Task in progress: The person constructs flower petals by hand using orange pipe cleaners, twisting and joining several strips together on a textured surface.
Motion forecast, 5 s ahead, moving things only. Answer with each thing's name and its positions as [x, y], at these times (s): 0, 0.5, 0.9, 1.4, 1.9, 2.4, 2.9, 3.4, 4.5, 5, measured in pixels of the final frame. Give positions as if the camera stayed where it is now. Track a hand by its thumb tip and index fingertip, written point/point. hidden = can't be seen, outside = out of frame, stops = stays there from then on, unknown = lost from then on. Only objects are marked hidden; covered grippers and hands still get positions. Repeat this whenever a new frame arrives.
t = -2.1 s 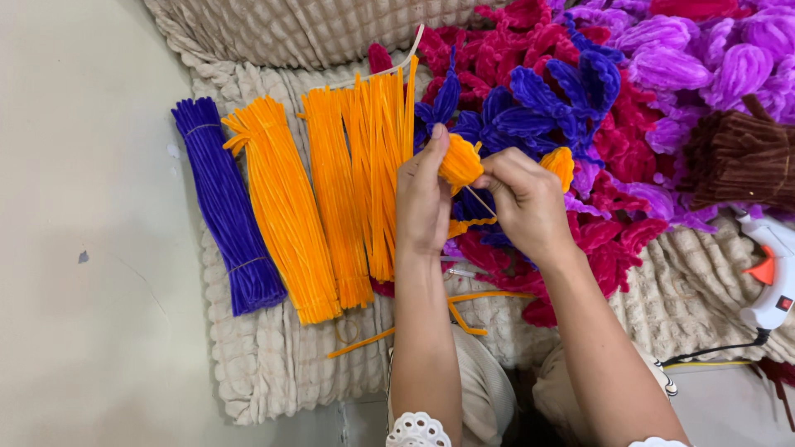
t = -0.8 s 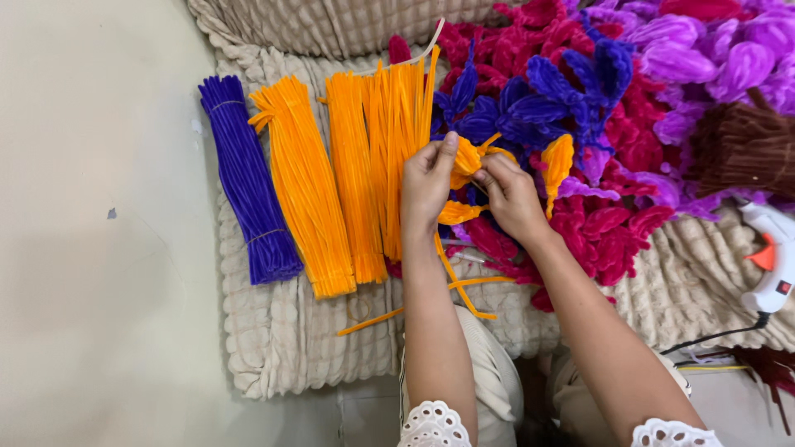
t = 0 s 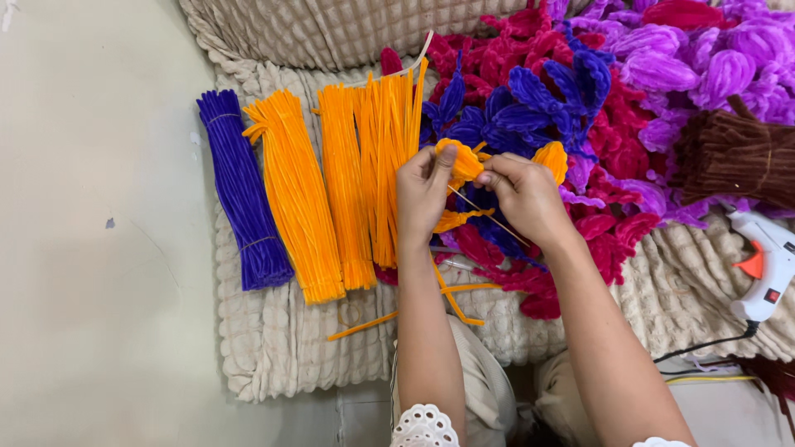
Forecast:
orange pipe cleaner petal: [461, 161] [462, 164] [462, 156] [466, 143] [498, 128] [475, 173] stops
small bunch of orange pipe cleaners: hidden hidden hidden hidden hidden [398, 151] [379, 138] [427, 145] [401, 142] [477, 153]
single orange pipe cleaner: hidden hidden hidden hidden hidden hidden hidden [460, 120] [499, 144] [499, 144]
left hand: [452, 146]/[457, 172] [441, 137]/[458, 168] [436, 141]/[452, 168] [452, 139]/[477, 150] [384, 167]/[384, 163] [408, 166]/[395, 157] [390, 139]/[390, 142] [436, 137]/[433, 128] [408, 132]/[401, 128] [493, 157]/[484, 158]
right hand: [479, 173]/[477, 181] [487, 173]/[478, 178] [487, 168]/[481, 173] [491, 162]/[485, 168] [511, 163]/[509, 164] [497, 164]/[493, 145] [489, 171]/[480, 160] [433, 176]/[422, 164] [471, 147]/[456, 166] [519, 120]/[498, 102]

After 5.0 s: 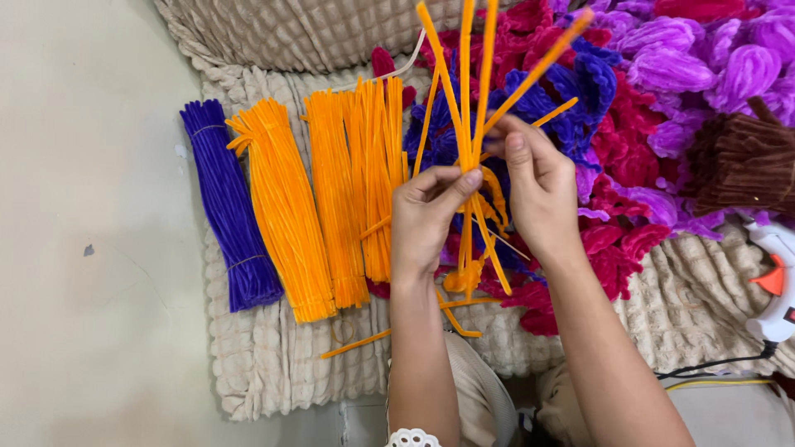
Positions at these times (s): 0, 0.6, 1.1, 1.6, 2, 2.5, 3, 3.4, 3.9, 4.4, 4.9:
small bunch of orange pipe cleaners: [470, 168] [501, 161] [471, 188] [467, 197] [467, 195] [463, 202] [437, 212] [421, 230] [431, 230] [445, 182] [453, 176]
single orange pipe cleaner: [528, 82] [497, 124] stops
left hand: [486, 172]/[477, 171] [517, 184]/[510, 181] [426, 138]/[437, 109] [437, 145]/[453, 128] [441, 149]/[462, 135] [438, 150]/[463, 152] [370, 145]/[395, 147] [351, 148]/[372, 144] [364, 145]/[380, 143] [428, 141]/[446, 133] [432, 148]/[475, 144]
right hand: [513, 132]/[492, 112] [503, 137]/[488, 105] [465, 175]/[449, 170] [456, 182]/[438, 176] [463, 187]/[442, 194] [454, 192]/[441, 212] [448, 228]/[428, 208] [447, 249]/[408, 250] [441, 254]/[418, 255] [457, 219]/[450, 232] [455, 213]/[460, 240]

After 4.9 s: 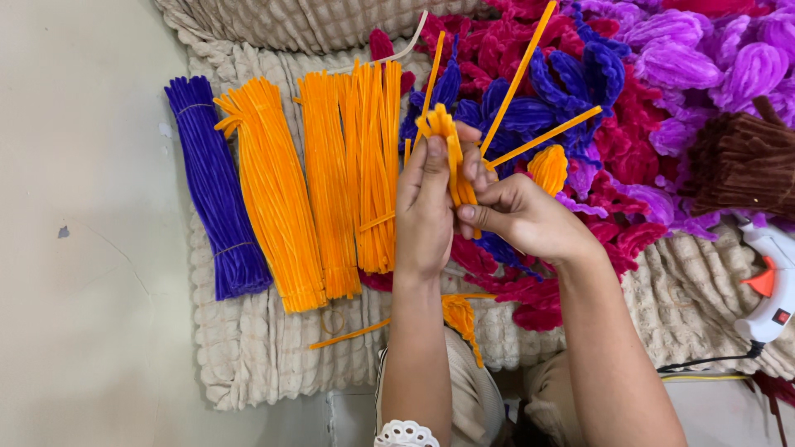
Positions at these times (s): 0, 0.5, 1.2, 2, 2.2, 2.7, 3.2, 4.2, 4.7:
small bunch of orange pipe cleaners: [455, 168] [463, 157] [514, 194] [514, 195] [510, 197] [496, 213] [497, 195] [416, 192] [412, 195]
left hand: [435, 138]/[479, 135] [456, 153]/[497, 161] [516, 196]/[536, 204] [517, 194]/[547, 206] [511, 202]/[536, 211] [514, 202]/[543, 204] [499, 189]/[514, 222] [326, 172]/[362, 191] [317, 174]/[352, 192]
right hand: [454, 206]/[458, 234] [464, 198]/[452, 211] [536, 167]/[477, 170] [520, 164]/[469, 179] [513, 170]/[467, 187] [501, 173]/[466, 191] [537, 193]/[515, 156] [455, 206]/[453, 188] [439, 208]/[437, 189]

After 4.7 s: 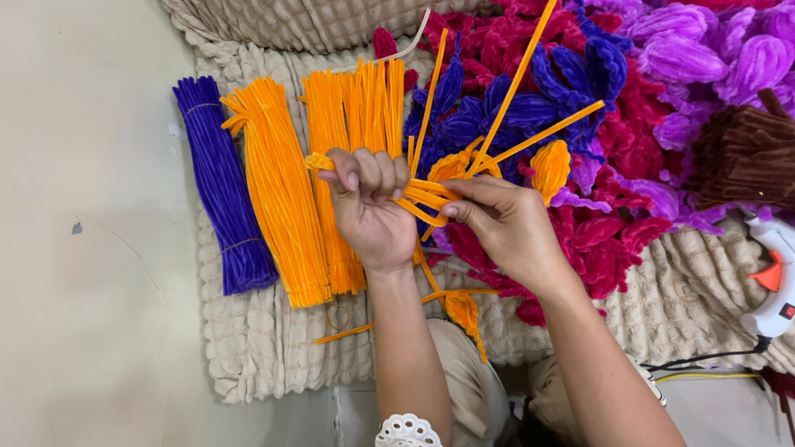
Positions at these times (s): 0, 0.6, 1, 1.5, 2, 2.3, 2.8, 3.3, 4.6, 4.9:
small bunch of orange pipe cleaners: [414, 191] [404, 187] [402, 180] [398, 173] [402, 177] [401, 179] [410, 174] [403, 158] [485, 196] [483, 197]
left hand: [321, 170]/[355, 188] [316, 166]/[350, 182] [307, 169]/[343, 181] [310, 166]/[340, 175] [315, 159]/[341, 170] [316, 153]/[345, 160] [336, 146]/[366, 146] [377, 160]/[393, 126] [467, 169]/[486, 163] [465, 168]/[479, 176]
right hand: [440, 204]/[438, 185] [438, 197]/[439, 192] [436, 202]/[440, 176] [445, 199]/[441, 186] [446, 190]/[442, 200] [442, 203]/[442, 166] [443, 202]/[439, 179] [462, 210]/[444, 214] [484, 185]/[477, 170] [484, 194]/[478, 188]

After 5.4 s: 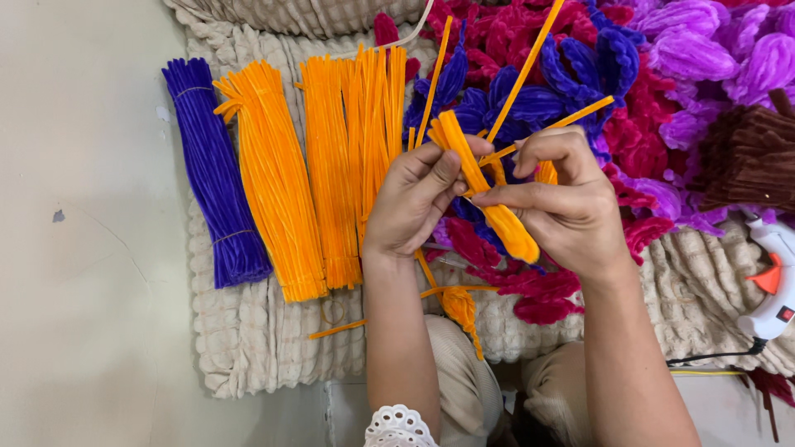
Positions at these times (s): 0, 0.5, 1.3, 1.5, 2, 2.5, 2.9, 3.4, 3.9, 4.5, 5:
small bunch of orange pipe cleaners: [482, 189] [488, 176] [481, 185] [475, 174] [464, 148] [476, 162] [492, 173] [459, 157] [419, 132] [472, 145] [415, 136]
single orange pipe cleaner: [508, 104] [508, 104] [508, 104] [508, 104] [508, 104] [508, 104] [508, 104] [508, 104] [504, 108] [517, 134] [588, 140]
blue pipe cleaner petal: [558, 68] [558, 68] [558, 68] [558, 68] [558, 68] [558, 68] [558, 68] [558, 68] [558, 68] [608, 75] [673, 84]
left hand: [459, 155]/[482, 149] [482, 181]/[487, 171] [497, 199]/[511, 192] [492, 181]/[495, 185] [478, 153]/[489, 152] [502, 174]/[505, 148] [500, 181]/[503, 169] [445, 172]/[455, 189] [410, 142]/[434, 163] [465, 159]/[479, 176] [419, 157]/[440, 170]
right hand: [503, 185]/[481, 193] [486, 211]/[485, 211] [484, 213]/[488, 218] [487, 206]/[497, 207] [497, 160]/[476, 139] [497, 158]/[489, 148] [499, 175]/[489, 165] [528, 148]/[517, 136] [464, 183]/[453, 159] [496, 147]/[490, 134] [546, 143]/[515, 116]

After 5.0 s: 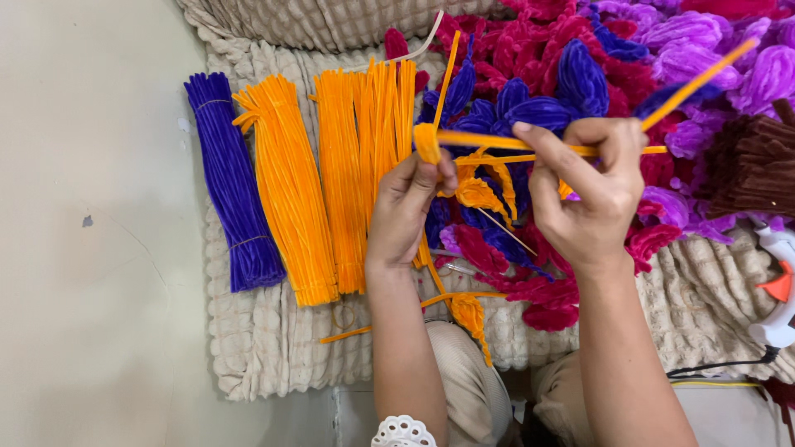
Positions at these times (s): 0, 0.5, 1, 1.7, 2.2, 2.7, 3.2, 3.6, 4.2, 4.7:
small bunch of orange pipe cleaners: [427, 145] [435, 153] [447, 145] [497, 175] [524, 250] [534, 235] [550, 221] [551, 223] [535, 195] [526, 199]
single orange pipe cleaner: [596, 149] [560, 159] [504, 144] [541, 183] [518, 239] [534, 201] [634, 167] [622, 153] [573, 133] [555, 146]
blue pipe cleaner petal: [677, 96] [686, 186] stops
left hand: [432, 165]/[451, 178] [435, 172]/[458, 178] [445, 163]/[461, 181] [483, 190]/[491, 207] [505, 251]/[499, 268] [513, 238]/[507, 260] [532, 236]/[531, 252] [563, 248]/[558, 224] [538, 190]/[551, 198] [533, 182]/[546, 199]
right hand: [555, 152]/[525, 125] [516, 152]/[513, 142] [548, 161]/[518, 191] [580, 125]/[525, 170] [499, 194]/[471, 168] [547, 135]/[515, 162] [714, 104]/[644, 132] [664, 105]/[611, 142] [601, 118]/[585, 94] [556, 144]/[560, 145]

